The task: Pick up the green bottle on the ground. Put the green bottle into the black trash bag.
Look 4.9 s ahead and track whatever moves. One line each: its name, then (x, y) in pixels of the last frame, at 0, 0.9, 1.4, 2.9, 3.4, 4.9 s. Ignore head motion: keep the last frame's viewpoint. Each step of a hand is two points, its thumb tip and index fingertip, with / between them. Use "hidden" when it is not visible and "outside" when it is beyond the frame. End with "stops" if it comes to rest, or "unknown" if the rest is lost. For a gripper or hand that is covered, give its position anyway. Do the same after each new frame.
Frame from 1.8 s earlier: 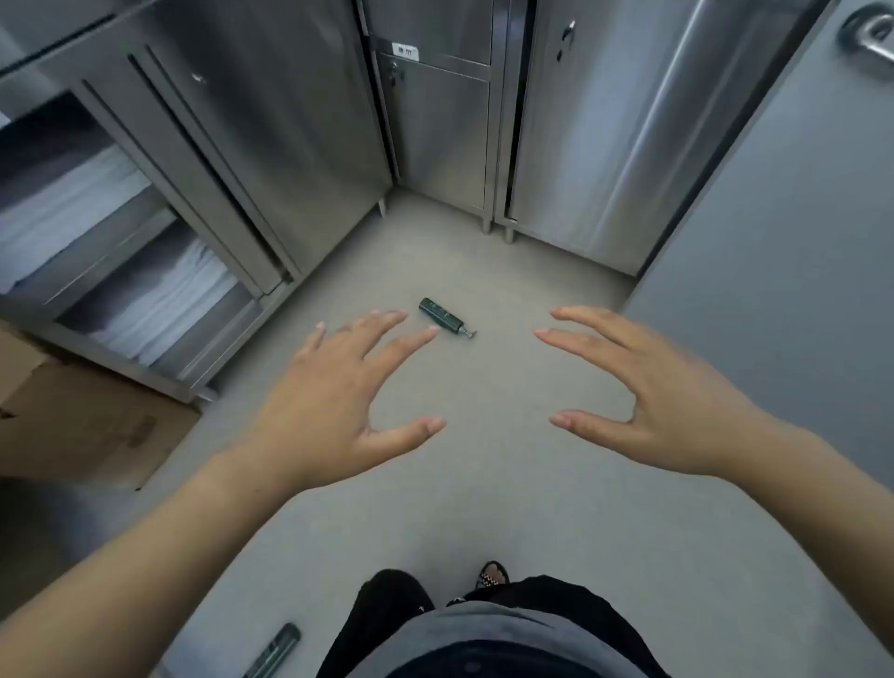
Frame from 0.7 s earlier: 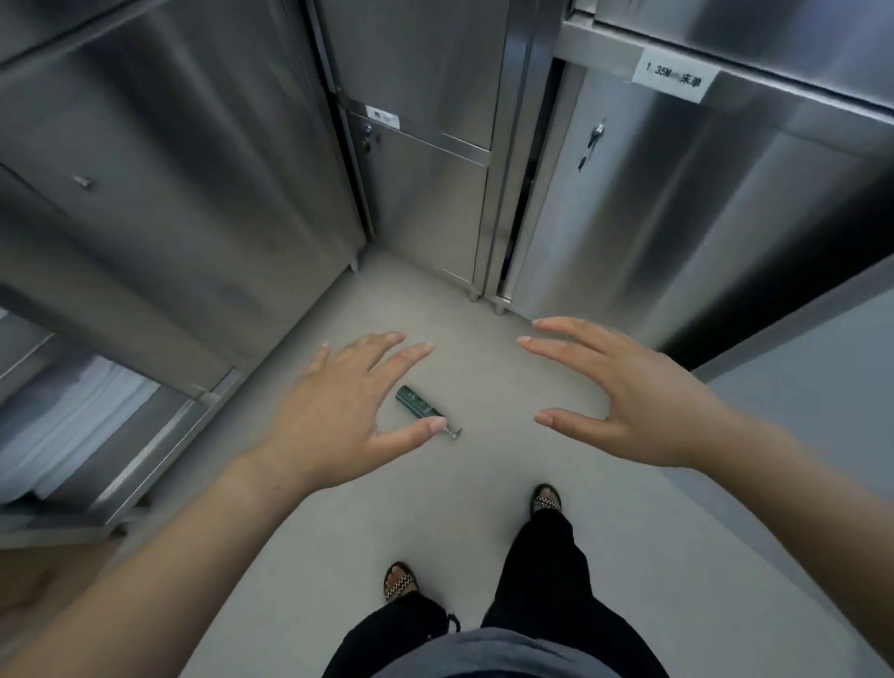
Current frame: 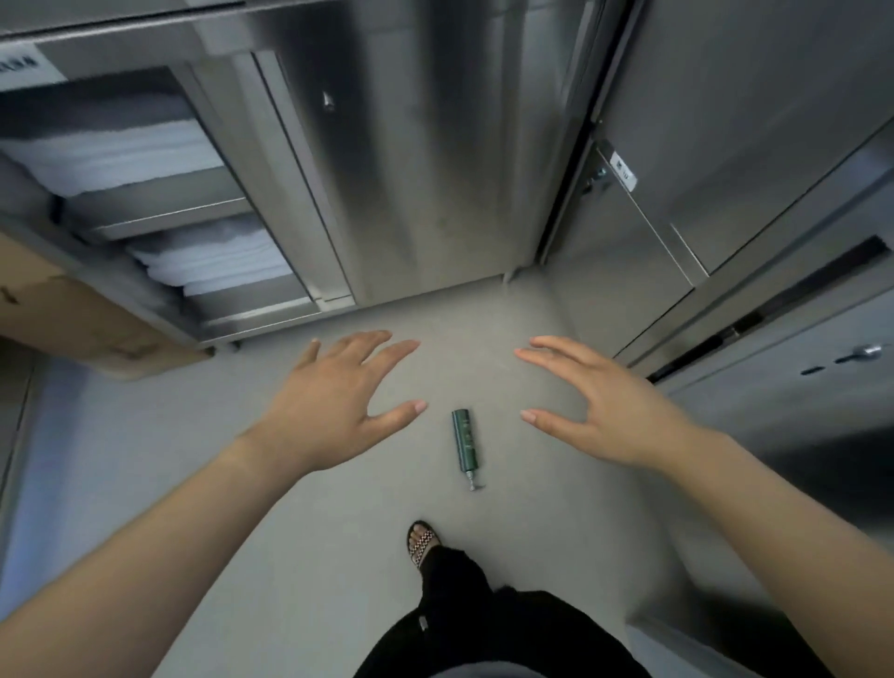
green hand wash pump bottle: (465, 443) (465, 443) (465, 443) (456, 446) (395, 434) outside
left hand: (420, 402)/(414, 339) (444, 430)/(428, 414) (433, 457)/(425, 445) (416, 462)/(404, 450) (326, 477)/(302, 456) outside
right hand: (527, 413)/(513, 349) (479, 411)/(466, 389) (466, 452)/(449, 433) (446, 447)/(440, 423) (379, 441)/(358, 396) outside

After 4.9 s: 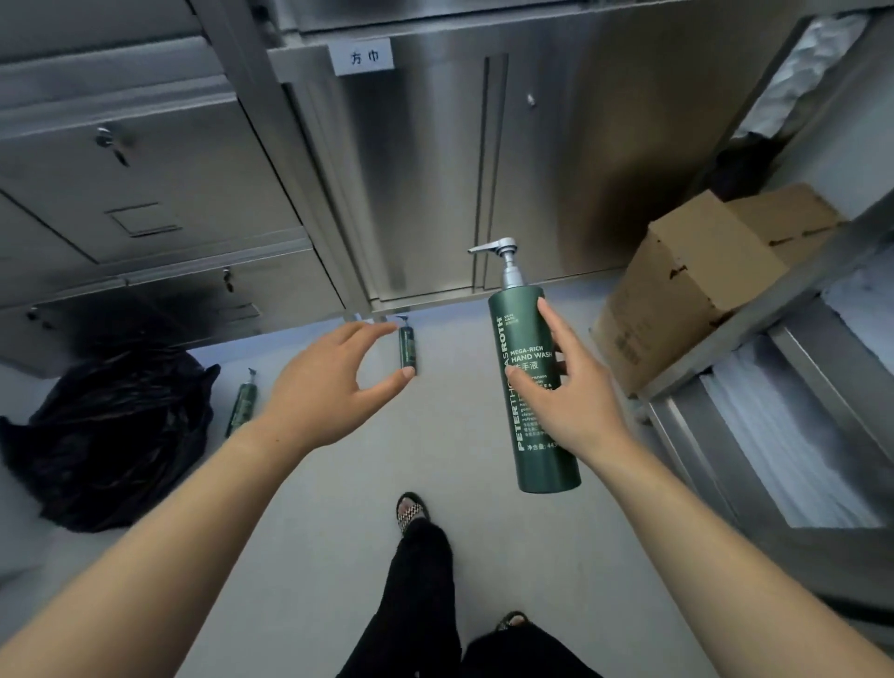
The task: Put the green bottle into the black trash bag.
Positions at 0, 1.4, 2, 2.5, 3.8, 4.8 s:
green hand wash pump bottle: (532, 383) (449, 317) (442, 360) (446, 362) (424, 351) (383, 95)
green body cleanser pump bottle: (407, 347) (407, 347) (407, 347) (408, 359) (383, 364) (298, 125)
left hand: (408, 366)/(395, 321) (410, 306)/(403, 298) (411, 355)/(405, 343) (413, 366)/(406, 345) (395, 354)/(382, 330) (322, 93)/(270, 19)
right hand: (507, 369)/(541, 293) (440, 320)/(447, 290) (434, 358)/(442, 337) (440, 360)/(448, 340) (416, 351)/(422, 327) (367, 103)/(366, 35)

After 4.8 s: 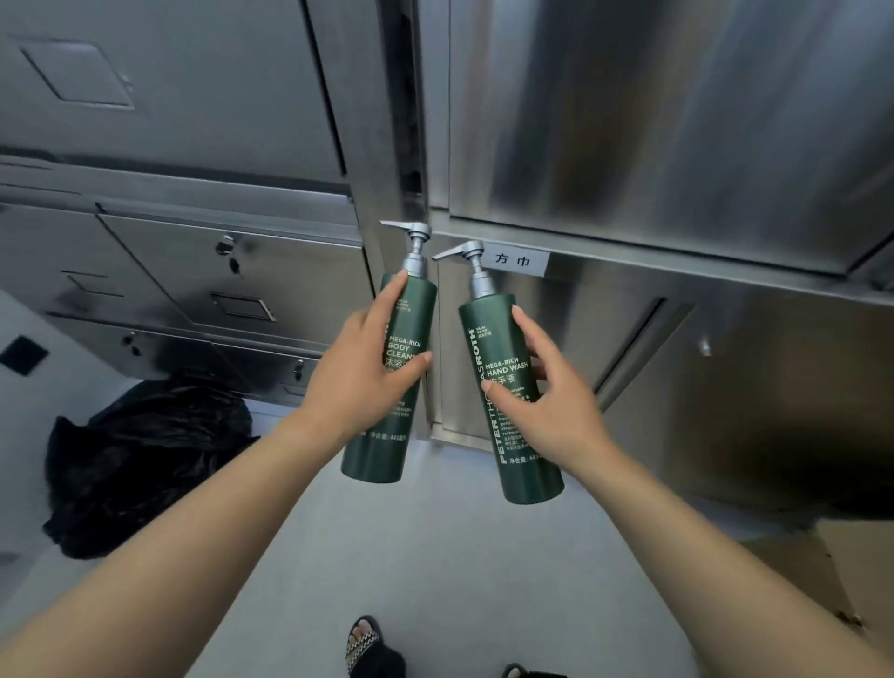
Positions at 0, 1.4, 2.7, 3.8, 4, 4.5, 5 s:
green hand wash pump bottle: (508, 391) (124, 461) (4, 392) (170, 482) (191, 468) (204, 485) (193, 466)
green body cleanser pump bottle: (390, 373) outside outside (70, 501) (99, 495) (97, 523) (94, 521)
left hand: (432, 353)/(401, 263) outside outside (95, 490)/(80, 457) (120, 483)/(106, 454) (120, 510)/(108, 481) (119, 507)/(104, 480)
right hand: (484, 384)/(516, 305) outside outside (118, 480)/(130, 446) (144, 476)/(148, 447) (158, 497)/(161, 469) (151, 478)/(156, 453)

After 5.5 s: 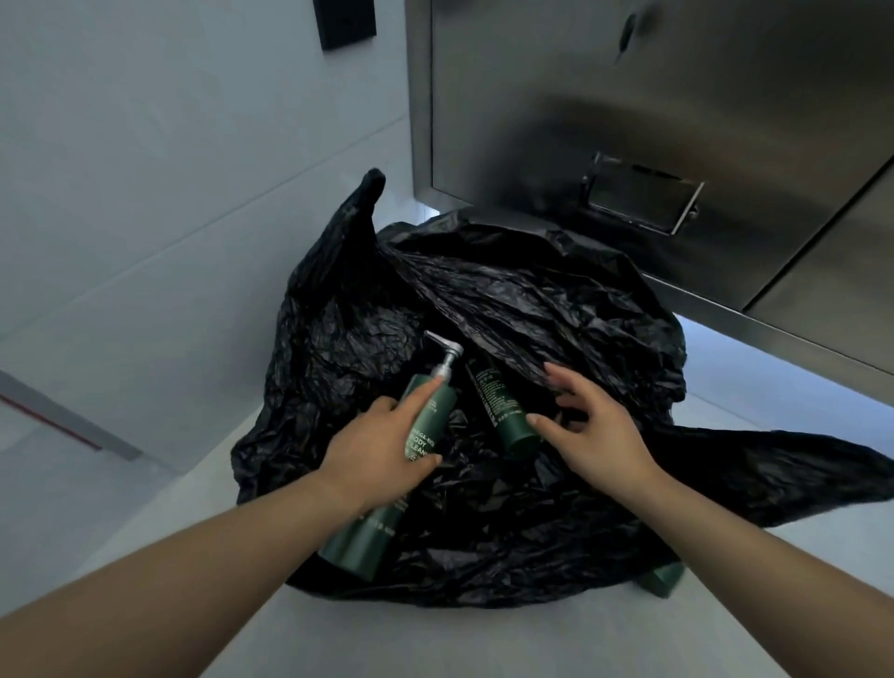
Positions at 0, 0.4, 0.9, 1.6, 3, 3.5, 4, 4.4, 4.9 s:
green body cleanser pump bottle: (393, 470) (391, 481) (386, 475) (437, 431) (427, 414) stops
green pump bottle: (664, 576) (664, 576) (664, 576) (664, 576) (664, 576) (674, 519) outside (862, 452) (521, 399)
black trash bag: (468, 417) (468, 417) (468, 416) (483, 424) (566, 399) (517, 385) (517, 395) (484, 404) (477, 425)
left hand: (445, 453)/(442, 365) (452, 464)/(453, 376) (449, 454)/(442, 365) (483, 419)/(472, 338) (768, 480)/(785, 439) (709, 467)/(740, 422) (733, 496)/(723, 423) (715, 445)/(701, 380) (534, 422)/(512, 348)
right hand: (528, 413)/(542, 357) (575, 400)/(599, 346) (577, 354)/(576, 353) (596, 325)/(594, 316) (819, 503)/(822, 487) (677, 481)/(725, 456) (862, 476)/outside (832, 419)/outside (510, 356)/(541, 261)

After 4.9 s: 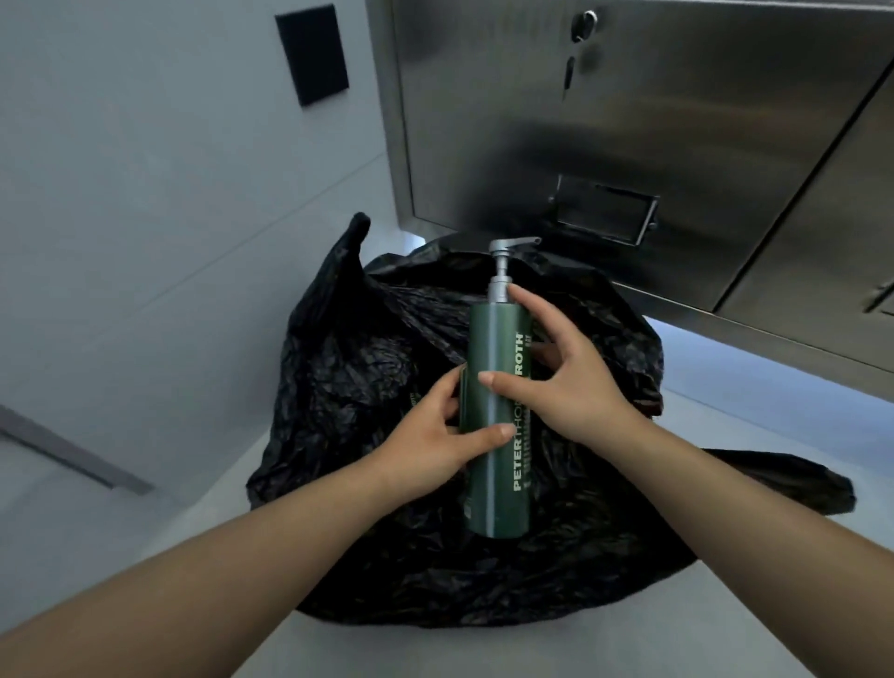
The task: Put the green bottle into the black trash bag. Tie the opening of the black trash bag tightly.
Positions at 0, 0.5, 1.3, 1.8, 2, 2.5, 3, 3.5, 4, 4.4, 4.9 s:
green pump bottle: (499, 411) (413, 488) (434, 499) (470, 454) stops
black trash bag: (454, 440) (454, 440) (482, 437) (491, 445) (485, 439) (517, 419) (590, 415) (511, 407) (407, 388) (398, 365) (449, 387)
left hand: (509, 432)/(488, 364) (435, 484)/(386, 420) (460, 495)/(411, 429) (469, 459)/(437, 405) (473, 462)/(452, 408) (701, 484)/(701, 452) (769, 499)/(760, 445) (685, 429)/(669, 383) (386, 293)/(376, 261) (348, 249)/(338, 223) (430, 320)/(433, 311)
right hand: (480, 372)/(503, 284) (560, 416)/(574, 358) (573, 298)/(574, 305) (561, 328)/(567, 328) (601, 361)/(608, 342) (851, 450)/(851, 428) outside/(893, 459) (691, 368)/(681, 380) (460, 270)/(452, 228) (433, 290)/(420, 250) (523, 315)/(515, 279)

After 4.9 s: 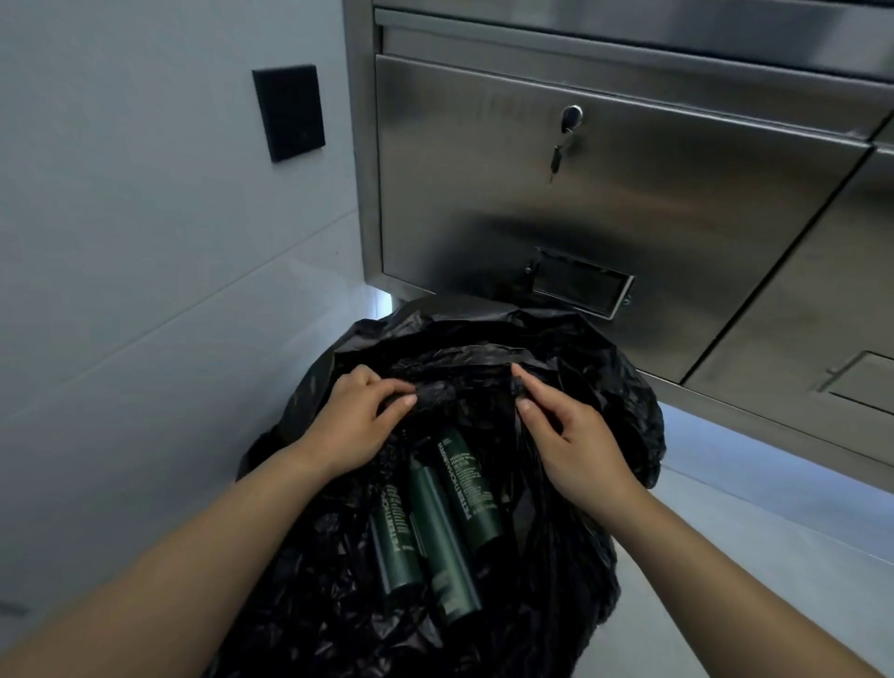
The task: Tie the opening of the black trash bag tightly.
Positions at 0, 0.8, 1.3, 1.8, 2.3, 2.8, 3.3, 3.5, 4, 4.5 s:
black trash bag: (447, 496) (517, 513) (494, 544) (475, 519) (477, 523) (486, 528) (478, 530) stops
left hand: (410, 398)/(411, 384) (536, 394)/(545, 373) (542, 437)/(570, 423) (462, 397)/(471, 400) (505, 404)/(478, 333) (514, 414)/(497, 414) (482, 418)/(519, 404) (522, 432)/(523, 414) (505, 422)/(511, 411) (524, 438)/(517, 408)
right hand: (518, 402)/(508, 361) (576, 400)/(596, 331) (544, 447)/(544, 362) (531, 437)/(529, 430) (522, 442)/(512, 406) (534, 416)/(531, 402) (541, 414)/(544, 408) (539, 416)/(542, 410) (512, 458)/(509, 394) (506, 477)/(512, 401)

